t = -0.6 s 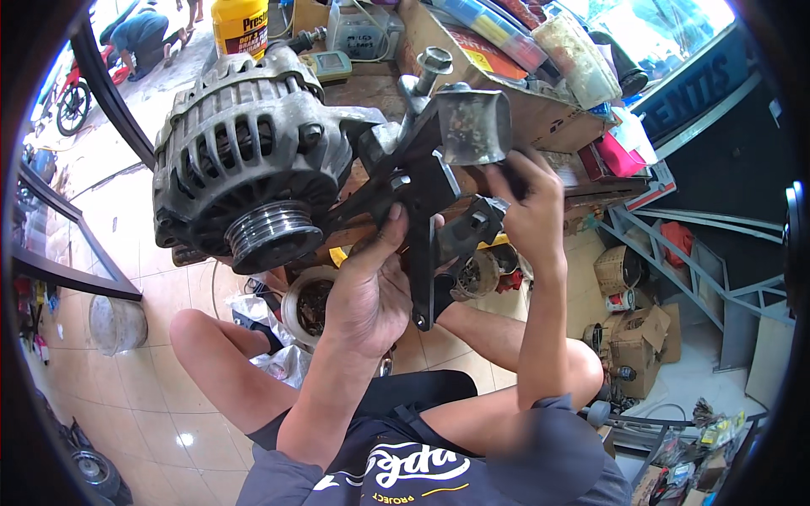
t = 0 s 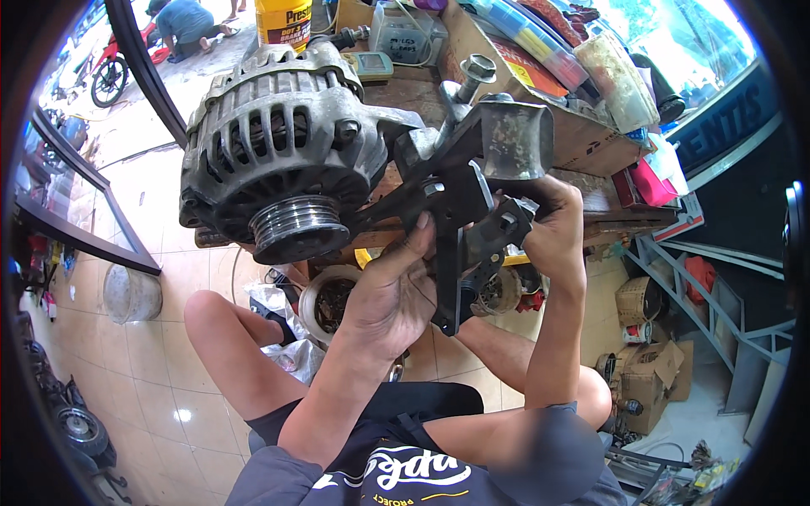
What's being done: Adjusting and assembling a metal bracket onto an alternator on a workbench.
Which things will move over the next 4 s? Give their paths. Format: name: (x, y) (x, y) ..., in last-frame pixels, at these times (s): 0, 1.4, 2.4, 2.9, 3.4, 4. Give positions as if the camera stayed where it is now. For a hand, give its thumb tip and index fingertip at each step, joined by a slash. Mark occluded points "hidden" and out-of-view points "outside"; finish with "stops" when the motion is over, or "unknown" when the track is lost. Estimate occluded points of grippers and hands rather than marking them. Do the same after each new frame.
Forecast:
black metal mounting bracket: (458, 192) (445, 206) (460, 195) (473, 197) (485, 196) (472, 199)
left hand: (417, 222)/(442, 202) (448, 240)/(462, 218) (429, 236)/(459, 217) (424, 229)/(457, 212) (431, 227)/(471, 213) (433, 230)/(459, 223)
right hand: (494, 208)/(487, 178) (480, 231)/(475, 196) (481, 217)/(479, 199) (487, 217)/(484, 198) (504, 211)/(511, 186) (487, 216)/(487, 188)

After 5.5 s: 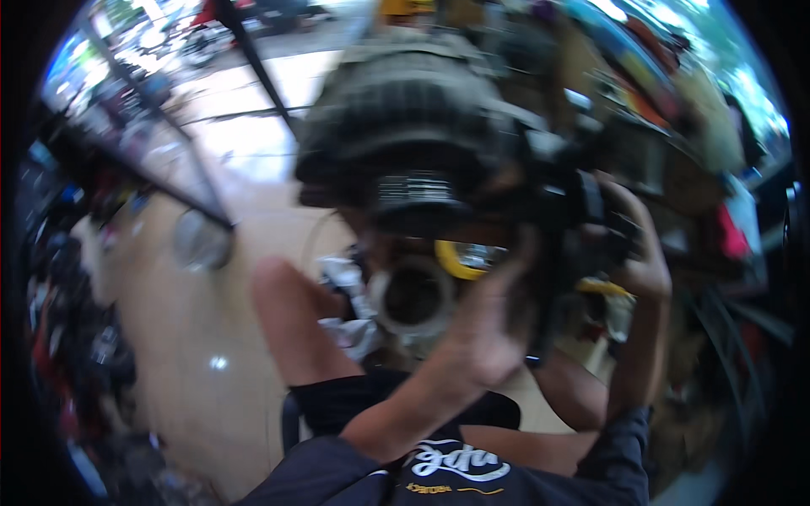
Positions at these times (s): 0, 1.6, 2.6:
black metal mounting bracket: (557, 202) (586, 210) (583, 204)
left hand: (530, 241)/(557, 228) (543, 234)/(579, 226) (549, 233)/(581, 234)
right hand: (593, 233)/(592, 188) (606, 244)/(598, 203) (602, 215)/(588, 201)

